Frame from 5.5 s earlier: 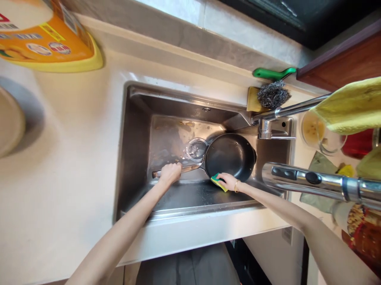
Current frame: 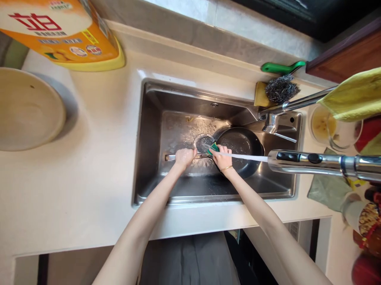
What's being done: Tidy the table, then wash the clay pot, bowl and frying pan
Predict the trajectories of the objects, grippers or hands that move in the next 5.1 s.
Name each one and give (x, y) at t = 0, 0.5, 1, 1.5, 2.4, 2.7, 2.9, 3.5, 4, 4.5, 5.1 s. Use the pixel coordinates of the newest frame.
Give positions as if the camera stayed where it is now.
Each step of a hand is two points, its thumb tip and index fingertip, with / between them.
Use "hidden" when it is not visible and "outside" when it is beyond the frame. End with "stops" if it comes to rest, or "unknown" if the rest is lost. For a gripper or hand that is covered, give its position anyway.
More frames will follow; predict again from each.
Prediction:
black frying pan: (237, 153) (239, 153) (240, 154) (244, 165) (244, 165) (244, 165) (244, 165) (233, 154) (229, 155) (230, 152) (232, 152)
yellow and green sponge: (214, 149) (223, 148) (216, 149) (205, 159) outside outside (134, 98) (198, 155) (194, 158) (204, 157) (195, 154)
left hand: (196, 150)/(190, 156) (230, 144)/(234, 143) (188, 149)/(181, 156) (187, 146)/(185, 147) unknown
right hand: (213, 156)/(208, 151) (224, 150)/(221, 146) (210, 158)/(205, 152) (206, 156)/(202, 148) outside outside (139, 83)/(125, 92) (196, 163)/(194, 153) (197, 162)/(195, 153) (204, 164)/(202, 156) (203, 159)/(196, 154)

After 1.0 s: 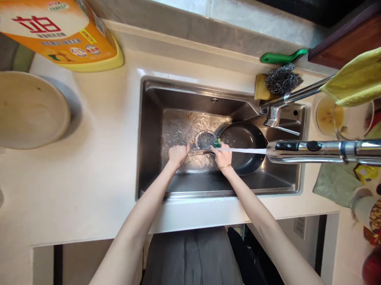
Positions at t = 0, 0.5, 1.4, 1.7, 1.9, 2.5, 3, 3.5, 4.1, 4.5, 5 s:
black frying pan: (240, 148) (242, 156) (242, 156) (242, 156) (242, 156) (234, 149) (230, 150) (231, 148) (233, 147) (236, 147) (237, 148)
yellow and green sponge: (217, 145) (206, 155) outside outside (130, 93) (199, 151) (195, 155) (205, 153) (196, 150) (207, 142) (208, 143)
left hand: (189, 145)/(183, 153) (187, 143)/(185, 144) outside outside unknown
right hand: (212, 154)/(206, 149) (206, 151)/(203, 144) outside outside (134, 78)/(121, 87) (197, 160)/(195, 149) (199, 158)/(196, 149) (205, 160)/(203, 152) (204, 155)/(197, 150) (207, 149)/(206, 145) (210, 150)/(207, 145)

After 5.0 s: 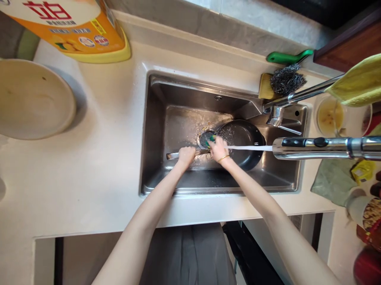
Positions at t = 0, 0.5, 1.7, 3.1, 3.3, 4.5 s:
yellow and green sponge: (211, 140) (210, 145) (228, 148) (204, 148) (207, 148) (225, 147)
left hand: (192, 152)/(192, 153) (191, 153)/(191, 153) (191, 153)/(192, 154) (191, 154)/(191, 154) (192, 153)/(191, 154) (210, 161)/(214, 153)
right hand: (213, 148)/(209, 143) (213, 153)/(208, 147) (229, 145)/(227, 141) (208, 149)/(205, 148) (210, 152)/(205, 149) (228, 139)/(224, 140)

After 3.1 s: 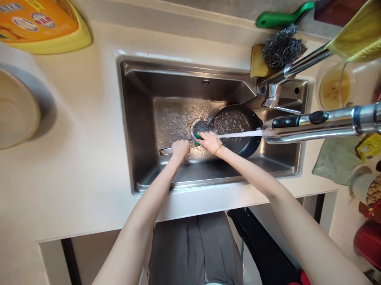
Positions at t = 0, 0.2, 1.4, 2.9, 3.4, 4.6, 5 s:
yellow and green sponge: (199, 140) (201, 139) (221, 137) (216, 128) (245, 139) (223, 144) (217, 146)
left hand: (186, 147)/(186, 147) (186, 147)/(187, 147) (205, 153)/(210, 145) (197, 142)/(197, 142) stops
right hand: (203, 140)/(199, 140) (205, 144)/(200, 141) (223, 128)/(220, 130) (210, 134)/(209, 128) (240, 136)/(241, 132) unknown

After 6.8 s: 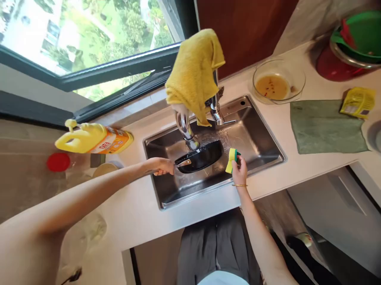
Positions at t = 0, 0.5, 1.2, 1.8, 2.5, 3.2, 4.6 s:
black frying pan: (199, 158) (205, 154) (178, 166) (175, 159) (183, 168) (190, 166) (180, 170)
yellow and green sponge: (232, 160) (196, 154) (185, 155) (203, 152) (206, 154) (223, 154) hidden
left hand: (176, 169)/(170, 168) (190, 181)/(181, 176) (162, 197)/(142, 201) (162, 196)/(151, 206) (179, 196)/(171, 206) (187, 194)/(180, 205) (155, 222)/(152, 231)
right hand: (234, 160)/(234, 156) (200, 157)/(192, 152) (188, 153)/(185, 145) (203, 155)/(202, 149) (210, 157)/(207, 152) (224, 154)/(223, 149) (199, 139)/(193, 143)

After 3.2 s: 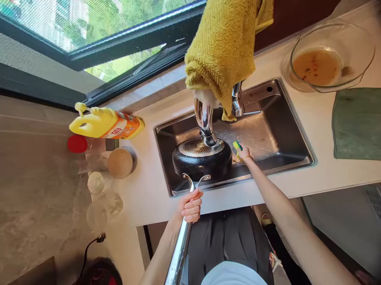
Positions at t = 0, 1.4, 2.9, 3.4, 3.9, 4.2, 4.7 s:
black frying pan: (202, 161) (191, 162) (192, 161) (170, 156) (173, 163) (152, 185) (135, 220)
yellow and green sponge: (237, 147) hidden (227, 143) (216, 153) (203, 151) (201, 159) (183, 164)
left hand: (198, 190)/(191, 200) (166, 211)/(162, 219) (187, 203)/(180, 208) (167, 205)/(165, 211) (167, 213)/(165, 221) (155, 240)/(158, 247) (151, 266)/(159, 269)
right hand: (238, 148)/(237, 142) (213, 130)/(206, 134) (221, 140)/(223, 136) (215, 142)/(213, 145) (203, 142)/(204, 149) (198, 153)/(198, 155) (180, 162)/(182, 160)

